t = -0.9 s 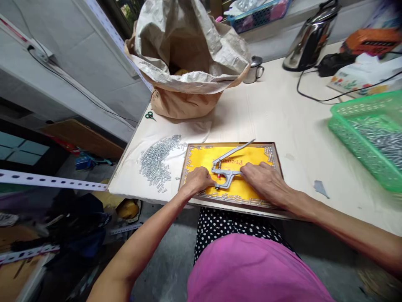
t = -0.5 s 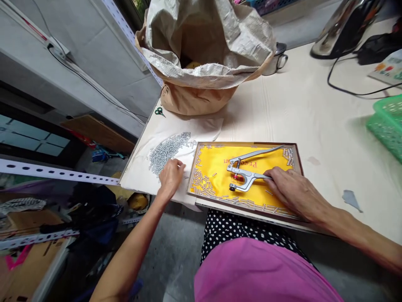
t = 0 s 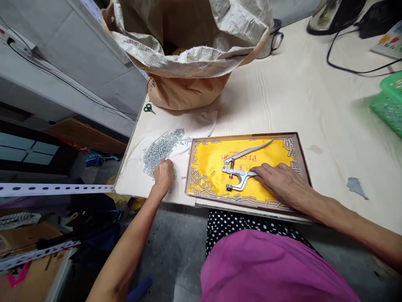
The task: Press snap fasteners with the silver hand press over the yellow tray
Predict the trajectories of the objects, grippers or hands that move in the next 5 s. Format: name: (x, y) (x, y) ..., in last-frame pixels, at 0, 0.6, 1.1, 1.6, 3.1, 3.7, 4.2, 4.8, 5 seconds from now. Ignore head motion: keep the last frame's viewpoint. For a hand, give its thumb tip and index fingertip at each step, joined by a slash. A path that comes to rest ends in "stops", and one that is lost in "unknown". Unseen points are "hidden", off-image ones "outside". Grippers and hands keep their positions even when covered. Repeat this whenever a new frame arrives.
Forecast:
silver hand press pliers: (242, 171) (242, 169) (244, 168) (242, 169) (249, 168) (247, 167) (240, 162) (250, 170) (248, 171)
left hand: (170, 165)/(172, 166) (189, 163)/(187, 164) (232, 178)/(228, 181) (233, 181)/(230, 185) (249, 179)/(247, 156) (247, 169)/(245, 159) (228, 141)/(229, 138) (177, 147)/(178, 149) (179, 144)/(183, 143)
right hand: (257, 178)/(254, 176) (262, 177)/(253, 177) (263, 175)/(255, 174) (261, 177)/(252, 176) (254, 174)/(250, 160) (252, 168)/(251, 160) (259, 168)/(257, 171) (270, 181)/(267, 184) (267, 182)/(263, 186)

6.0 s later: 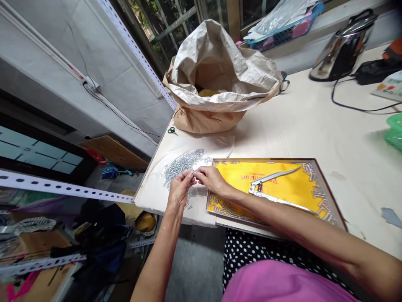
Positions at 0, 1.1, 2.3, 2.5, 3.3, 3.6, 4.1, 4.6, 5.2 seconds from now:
silver hand press pliers: (269, 190) (273, 191) (271, 187) (270, 187) (269, 188) (277, 189) (275, 184) (265, 189) (282, 174)
left hand: (196, 173)/(193, 172) (256, 197)/(254, 201) (263, 198)/(251, 202) (262, 198)/(251, 202) (254, 196)/(249, 202) (274, 194)/(270, 172) (266, 188)/(265, 179) (253, 178)/(255, 176) (190, 166)/(192, 168)
right hand: (194, 173)/(195, 181) (288, 197)/(288, 202) (278, 196)/(273, 178) (280, 198)/(263, 169) (276, 194)/(276, 178) (275, 186)/(268, 174) (284, 180)/(277, 182) (272, 192)/(272, 192) (306, 193)/(301, 191)

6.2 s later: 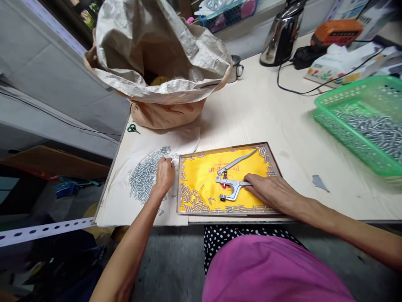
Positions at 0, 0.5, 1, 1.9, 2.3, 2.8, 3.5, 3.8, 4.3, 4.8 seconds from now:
left hand: (171, 164)/(175, 163) (219, 188)/(213, 189) (224, 192)/(220, 194) (226, 192)/(221, 196) (223, 196)/(220, 199) (222, 197)/(220, 201) (223, 199)/(217, 206) (223, 199)/(218, 206) (223, 200)/(220, 204) (227, 191)/(219, 186)
right hand: (249, 185)/(250, 187) (251, 183)/(247, 186) (248, 184)/(243, 185) (248, 184)/(239, 184) (246, 185)/(237, 183) (247, 185)/(237, 184) (244, 186)/(238, 186) (241, 189)/(235, 179) (239, 187)/(233, 162) (241, 186)/(240, 171)

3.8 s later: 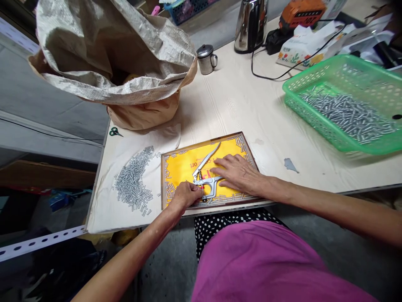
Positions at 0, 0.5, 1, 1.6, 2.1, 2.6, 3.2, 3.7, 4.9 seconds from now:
silver hand press pliers: (210, 176) (211, 177) (211, 176) (210, 168) (202, 174) (206, 174) (209, 175) (208, 174) (213, 169)
left hand: (205, 192)/(200, 199) (204, 193)/(201, 197) (207, 184)/(200, 180) (209, 172)/(208, 167) (196, 162)/(200, 164) (150, 163)/(154, 161) (153, 159)/(158, 153) (182, 180)/(182, 178) (197, 184)/(198, 185)
right hand: (220, 180)/(214, 171) (219, 179)/(212, 156) (220, 178)/(219, 164) (217, 164)/(214, 167) (216, 174)/(214, 178) (222, 177)/(225, 181) (222, 179)/(225, 181) (225, 179)/(220, 180) (231, 173)/(227, 175)

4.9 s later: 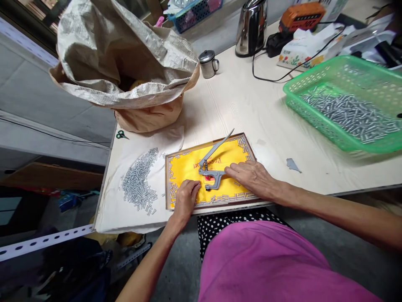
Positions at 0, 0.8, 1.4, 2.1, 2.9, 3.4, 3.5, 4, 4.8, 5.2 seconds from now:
silver hand press pliers: (215, 169) (214, 173) (215, 176) (219, 173) (208, 178) (209, 167) (211, 168) (214, 173) (212, 174) (212, 175)
left hand: (200, 184)/(201, 185) (211, 187)/(207, 191) (214, 189)/(206, 197) (223, 180)/(218, 164) (202, 165)/(204, 157) (152, 164)/(154, 164) (153, 163)/(156, 163) (158, 157)/(160, 158) (204, 185)/(203, 189) (205, 188)/(202, 194)
right hand: (233, 173)/(229, 176) (231, 176)/(227, 178) (229, 181)/(217, 158) (223, 178)/(217, 161) (217, 177)/(218, 178) (227, 171)/(230, 175) (229, 174)/(231, 178) (227, 177)/(232, 181) (231, 177)/(223, 177) (224, 180)/(218, 170)

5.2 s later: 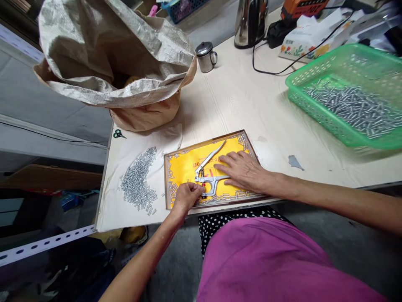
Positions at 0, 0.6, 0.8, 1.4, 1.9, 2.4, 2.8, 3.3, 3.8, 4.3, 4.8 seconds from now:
silver hand press pliers: (212, 174) (212, 176) (212, 175) (216, 168) (200, 174) (218, 172) (218, 175) (217, 174) stops
left hand: (206, 188)/(202, 194) (206, 187)/(203, 194) (204, 185)/(201, 186) (216, 171)/(216, 168) (201, 154)/(206, 149) (157, 156)/(160, 160) (158, 153)/(162, 155) (192, 175)/(195, 177) (201, 181)/(200, 183) (211, 183)/(208, 187) (210, 185)/(208, 190)
right hand: (224, 179)/(218, 168) (226, 179)/(215, 157) (225, 176)/(214, 159) (223, 164)/(223, 166) (214, 176)/(217, 177) (238, 175)/(239, 180) (236, 178)/(236, 182) (238, 176)/(234, 180) (239, 173)/(234, 176) (235, 171)/(232, 174) (230, 176)/(225, 164)

